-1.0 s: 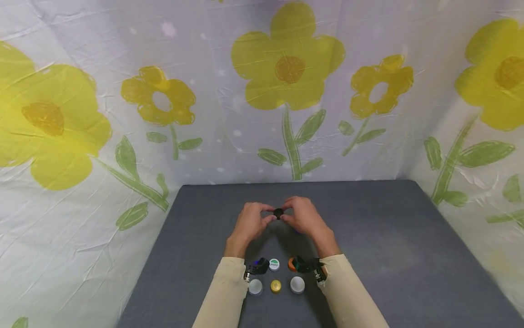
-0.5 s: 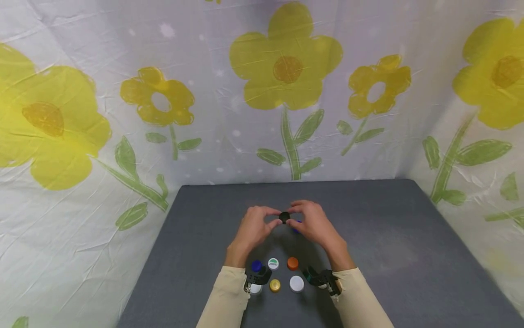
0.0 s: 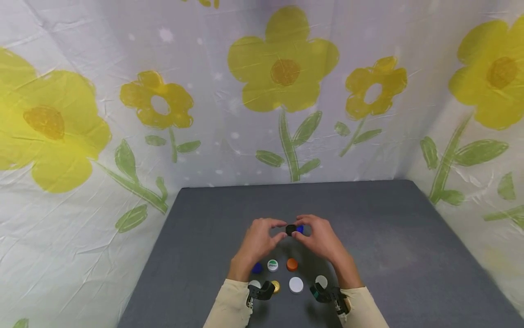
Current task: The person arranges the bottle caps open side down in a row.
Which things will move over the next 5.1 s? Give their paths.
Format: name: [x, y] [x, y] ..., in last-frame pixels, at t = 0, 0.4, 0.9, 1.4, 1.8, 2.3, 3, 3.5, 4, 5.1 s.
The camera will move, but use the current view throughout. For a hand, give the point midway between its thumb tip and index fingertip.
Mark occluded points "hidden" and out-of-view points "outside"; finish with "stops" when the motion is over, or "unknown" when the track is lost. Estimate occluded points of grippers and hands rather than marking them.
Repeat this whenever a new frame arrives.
black bottle cap: [291, 230] [294, 234] [294, 231] [293, 231] [298, 232] [308, 239] [315, 256] [315, 261] stops
left hand: [282, 229] [286, 233] [287, 230] [286, 231] [289, 229] [301, 240] [308, 256] [307, 258] [289, 231] [287, 227]
right hand: [288, 230] [292, 234] [293, 228] [291, 232] [295, 233] [305, 241] [312, 257] [313, 260] [311, 236] [298, 228]

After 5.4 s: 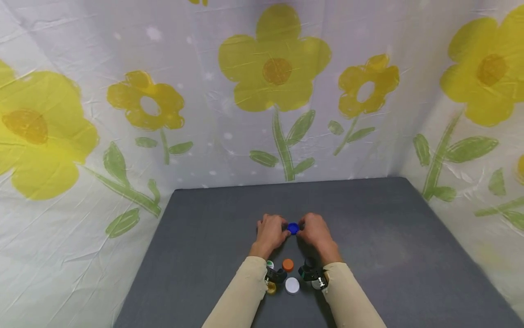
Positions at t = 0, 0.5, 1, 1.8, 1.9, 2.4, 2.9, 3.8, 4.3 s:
large blue bottle cap: [293, 229] [294, 225] [295, 222] [297, 231] [297, 230] [295, 223] [295, 225] [327, 233] [332, 251]
left hand: [284, 227] [285, 223] [287, 221] [288, 229] [288, 228] [287, 224] [287, 226] [317, 232] [321, 249]
right hand: [293, 229] [294, 226] [294, 222] [296, 231] [296, 230] [298, 221] [294, 225] [324, 234] [329, 251]

